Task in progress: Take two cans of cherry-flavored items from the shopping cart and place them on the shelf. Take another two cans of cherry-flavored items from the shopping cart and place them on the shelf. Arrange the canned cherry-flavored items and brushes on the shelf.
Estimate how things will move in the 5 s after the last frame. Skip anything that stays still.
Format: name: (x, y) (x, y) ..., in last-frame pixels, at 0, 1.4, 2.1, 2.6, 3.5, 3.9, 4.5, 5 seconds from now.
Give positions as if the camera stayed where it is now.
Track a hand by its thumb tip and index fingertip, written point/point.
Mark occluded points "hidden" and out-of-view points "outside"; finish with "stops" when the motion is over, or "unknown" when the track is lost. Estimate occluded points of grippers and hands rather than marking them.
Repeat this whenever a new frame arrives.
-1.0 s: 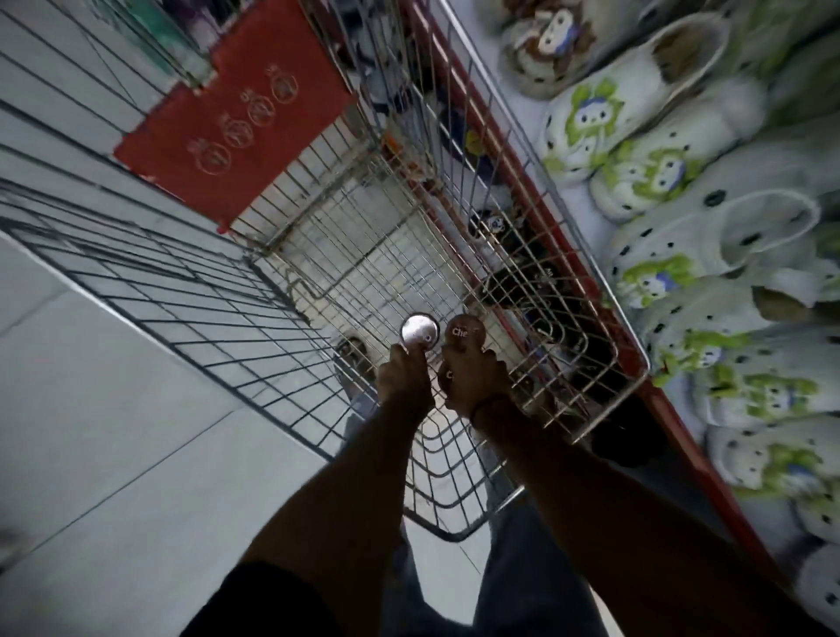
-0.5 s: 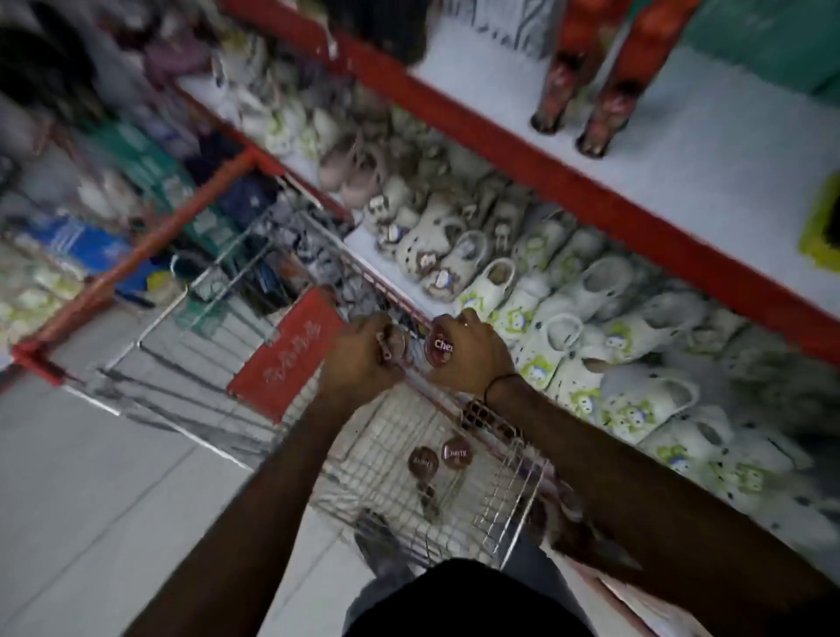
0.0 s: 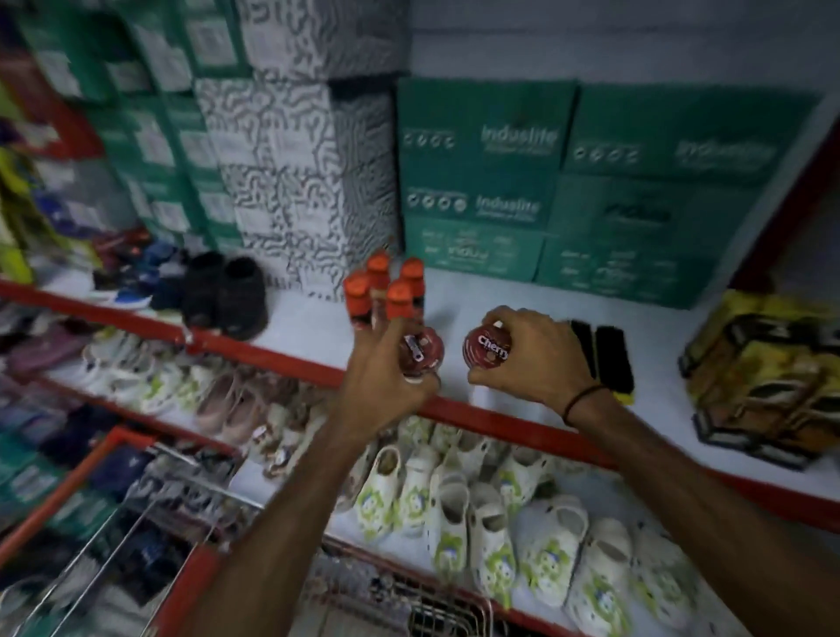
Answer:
round Cherry polish tin: (420, 349) (483, 328) stops
round Cherry polish tin: (487, 348) (526, 333) stops
round Cherry polish tin: outside outside outside outside (482, 372) (483, 357) stops
round Cherry polish tin: outside outside (356, 635) (330, 589) (531, 379) (527, 363) stops
left hand: (429, 381)/(420, 340) (318, 504)/(319, 494) outside outside/(270, 620) (479, 397)/(477, 380) (478, 375)/(478, 359) (473, 343)/(486, 320) (476, 342)/(488, 322)
right hand: (464, 379)/(483, 330) (354, 489)/(355, 489) outside (329, 615)/(317, 572) (512, 391)/(533, 375) (520, 374)/(525, 361) (529, 350)/(518, 336) (524, 349)/(518, 333)

